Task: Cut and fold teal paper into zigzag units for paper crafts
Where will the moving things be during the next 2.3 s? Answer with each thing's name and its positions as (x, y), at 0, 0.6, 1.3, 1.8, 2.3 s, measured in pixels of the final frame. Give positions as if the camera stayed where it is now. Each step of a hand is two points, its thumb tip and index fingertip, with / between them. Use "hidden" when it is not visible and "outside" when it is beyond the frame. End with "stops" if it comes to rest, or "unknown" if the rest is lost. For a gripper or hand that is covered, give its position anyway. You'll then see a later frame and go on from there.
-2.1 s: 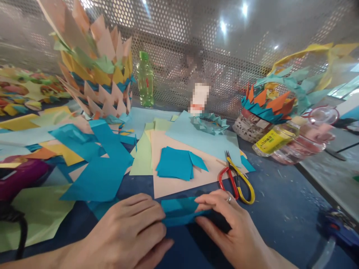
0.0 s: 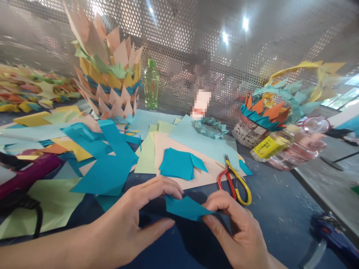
small teal paper sheet: (187, 208) (188, 225) (185, 225) (181, 220) (180, 219)
left hand: (163, 216)/(178, 198) (163, 244)/(179, 248) (169, 227)/(172, 241) (168, 215)/(155, 225) (165, 216)/(152, 227)
right hand: (208, 213)/(208, 216) (213, 245)/(191, 243) (193, 234)/(193, 236) (191, 216)/(212, 231) (190, 217)/(210, 230)

